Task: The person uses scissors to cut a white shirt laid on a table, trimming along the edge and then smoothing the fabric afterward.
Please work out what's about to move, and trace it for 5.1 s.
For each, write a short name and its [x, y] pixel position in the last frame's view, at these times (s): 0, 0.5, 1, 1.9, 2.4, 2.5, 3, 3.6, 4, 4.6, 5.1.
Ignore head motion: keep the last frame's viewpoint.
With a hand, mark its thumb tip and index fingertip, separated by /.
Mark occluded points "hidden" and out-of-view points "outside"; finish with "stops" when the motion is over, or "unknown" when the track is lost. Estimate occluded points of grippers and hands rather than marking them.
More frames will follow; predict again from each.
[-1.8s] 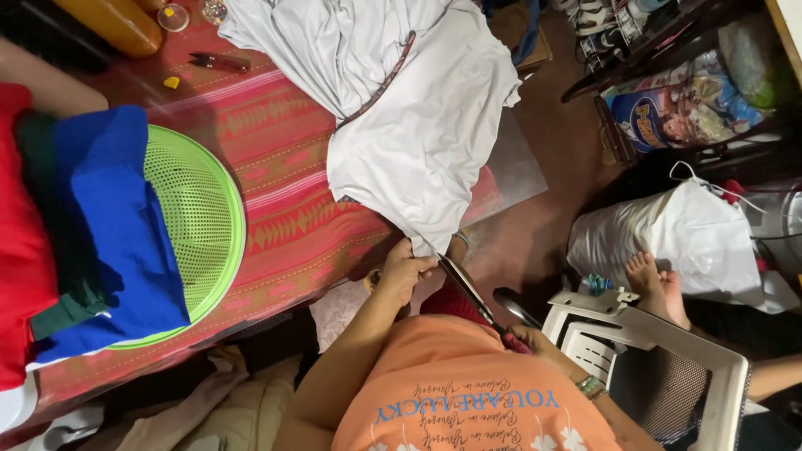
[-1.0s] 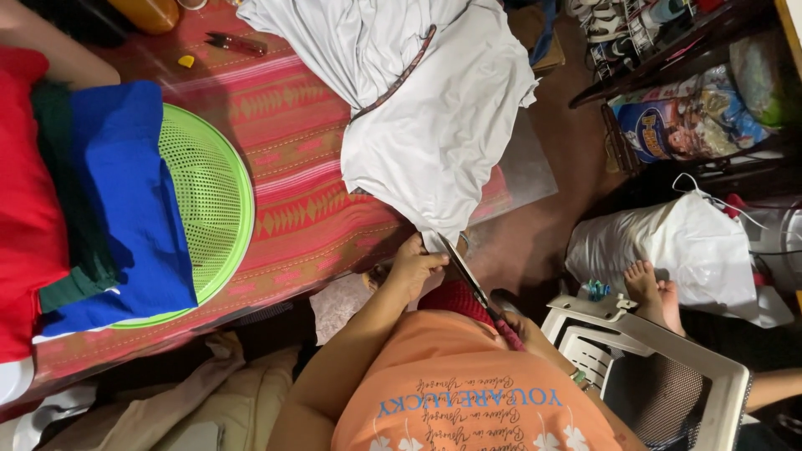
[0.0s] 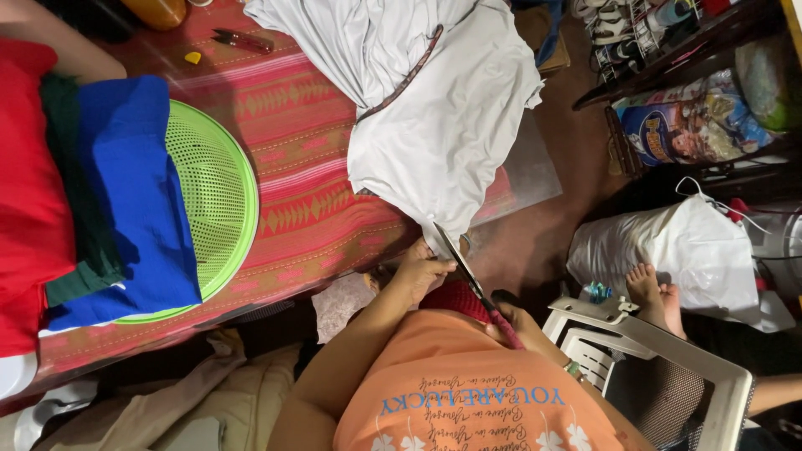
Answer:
left hand: [459, 266]/[444, 246] [458, 267]/[444, 247] [438, 237]/[427, 227] [424, 236]/[422, 239] [427, 239]/[415, 225] [424, 239]/[411, 222] [427, 239]/[417, 219] [424, 230]/[429, 221] [422, 232]/[431, 223] [431, 237]/[433, 220] [434, 237]/[435, 220]
right hand: [478, 328]/[485, 325] [468, 328]/[483, 328] [477, 331]/[486, 329] [497, 339]/[507, 344] [488, 329]/[506, 334] [493, 319]/[499, 331] [494, 329]/[509, 338] [503, 336]/[517, 340] [497, 330]/[509, 337] stops

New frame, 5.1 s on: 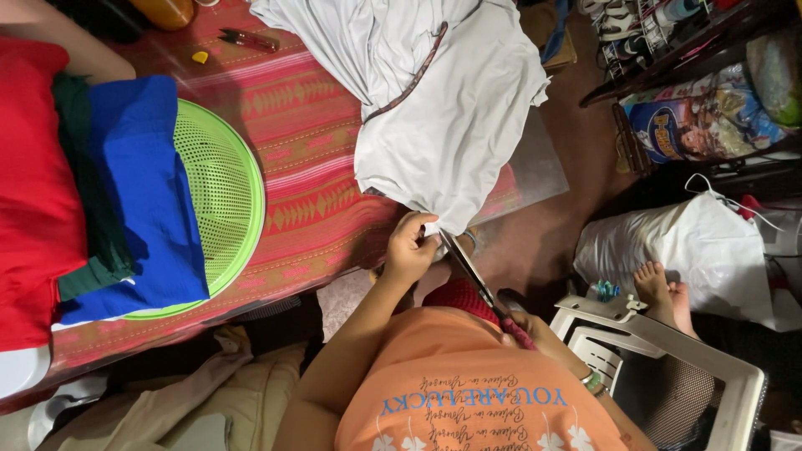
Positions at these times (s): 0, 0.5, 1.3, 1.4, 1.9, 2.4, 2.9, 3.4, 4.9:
large scissors with red handles: [484, 289] [477, 285] [472, 281] [471, 280] [471, 277] [469, 278] [470, 276] [472, 277] [462, 261]
left hand: [436, 234]/[436, 218] [439, 239]/[418, 206] [442, 240]/[425, 220] [443, 240]/[426, 219] [434, 228]/[429, 230] [434, 227]/[430, 228] [438, 227]/[432, 228] [439, 227]/[434, 227] [429, 222]/[405, 197]
right hand: [498, 334]/[514, 340] [482, 323]/[490, 325] [473, 316]/[479, 316] [477, 314]/[482, 316] [474, 310]/[480, 314] [471, 314]/[480, 317] [471, 311]/[483, 315] [472, 315]/[486, 316] [461, 294]/[474, 295]

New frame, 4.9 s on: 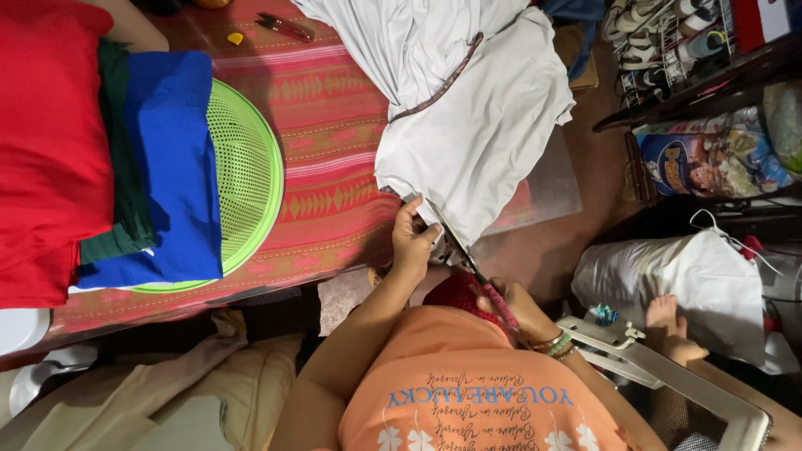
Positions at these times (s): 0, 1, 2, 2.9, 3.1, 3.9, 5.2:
large scissors with red handles: [474, 268] [460, 269] [453, 259] [454, 259] [451, 260] [442, 253] [434, 255]
white shirt: [461, 100] [442, 108] [434, 108] [429, 110] [428, 112] [426, 117] [420, 120]
left hand: [444, 226]/[423, 198] [427, 236]/[399, 205] [423, 241]/[394, 211] [408, 237]/[389, 215] [389, 214]/[372, 199] [391, 230]/[361, 210] [392, 229]/[348, 207]
right hand: [470, 300]/[482, 303] [459, 310]/[472, 304] [463, 290]/[474, 292] [464, 294]/[480, 296] [465, 294]/[480, 301] [457, 278]/[469, 283] [446, 284]/[460, 291]

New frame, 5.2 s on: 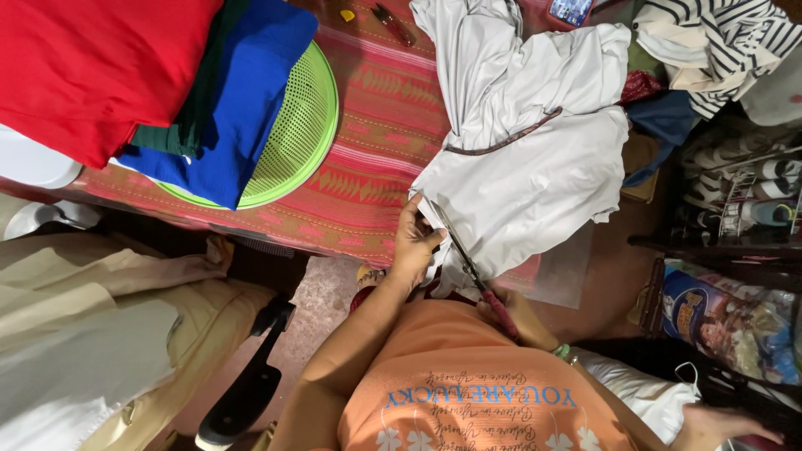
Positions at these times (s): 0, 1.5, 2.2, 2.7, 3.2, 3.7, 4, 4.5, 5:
large scissors with red handles: [471, 269] [470, 267] [467, 260] [463, 262] [461, 260] [457, 258] [456, 258] [451, 251] [445, 246]
left hand: [447, 228]/[417, 190] [425, 212]/[408, 190] [423, 213]/[403, 189] [423, 216]/[405, 186] [421, 219]/[400, 190] [421, 217]/[396, 186] [419, 217]/[392, 185] [424, 221]/[395, 187] [423, 225]/[401, 190]
right hand: [471, 301]/[479, 314] [474, 291]/[478, 303] [462, 293]/[487, 298] [458, 292]/[479, 297] [454, 292]/[477, 296] [453, 290]/[474, 296] [453, 290]/[476, 297] [453, 282]/[470, 292] [451, 265]/[458, 283]

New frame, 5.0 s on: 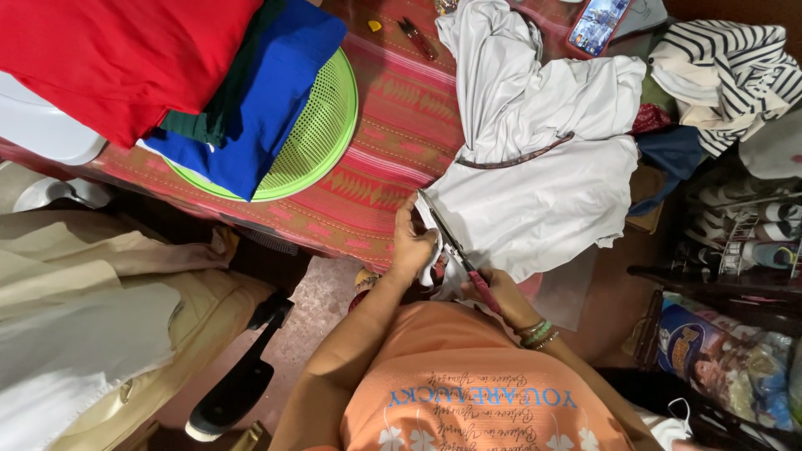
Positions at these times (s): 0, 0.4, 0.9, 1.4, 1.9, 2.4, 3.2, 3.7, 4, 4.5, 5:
large scissors with red handles: [459, 253] [456, 254] [457, 251] [486, 297] [515, 324] [526, 341] [521, 355] [514, 342] [514, 343] [512, 339] [512, 335]
white shirt: [534, 160] [534, 160] [537, 160] [541, 160] [573, 162] [582, 172] [589, 172] [591, 169] stops
left hand: [437, 231]/[418, 195] [434, 235]/[416, 200] [436, 233]/[416, 195] [424, 210]/[419, 175] [445, 209]/[444, 197] [483, 266]/[495, 248] [492, 282]/[492, 282] [499, 283]/[484, 276] [510, 251]/[498, 239] [497, 267]/[496, 250] [503, 269]/[502, 246]
right hand: [463, 272]/[468, 291] [459, 274]/[466, 294] [458, 268]/[468, 290] [486, 331]/[499, 333] [505, 362]/[518, 372] [509, 378]/[517, 380] [511, 396]/[513, 393] [507, 380]/[509, 385] [508, 377]/[507, 382] [507, 375]/[507, 380] [502, 366]/[505, 368]

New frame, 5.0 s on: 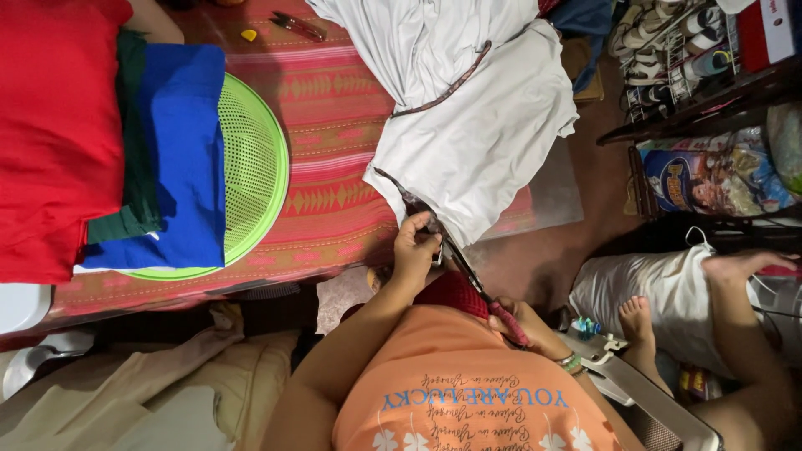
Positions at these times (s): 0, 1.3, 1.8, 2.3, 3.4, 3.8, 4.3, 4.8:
large scissors with red handles: [479, 287] [471, 274] [466, 266] [468, 272] [471, 274] [468, 268] [462, 251] [463, 256]
left hand: [439, 235]/[428, 214] [440, 241]/[427, 217] [442, 242]/[428, 217] [439, 242]/[425, 217] [442, 245]/[427, 216] [438, 248]/[426, 217] [436, 251]/[425, 219] [403, 199]/[378, 182]
right hand: [482, 320]/[488, 319] [467, 296]/[477, 300] [462, 292]/[471, 301] [472, 296]/[478, 306] [463, 303]/[472, 310] [467, 297]/[478, 303] [459, 278]/[471, 286] [458, 283]/[472, 290]

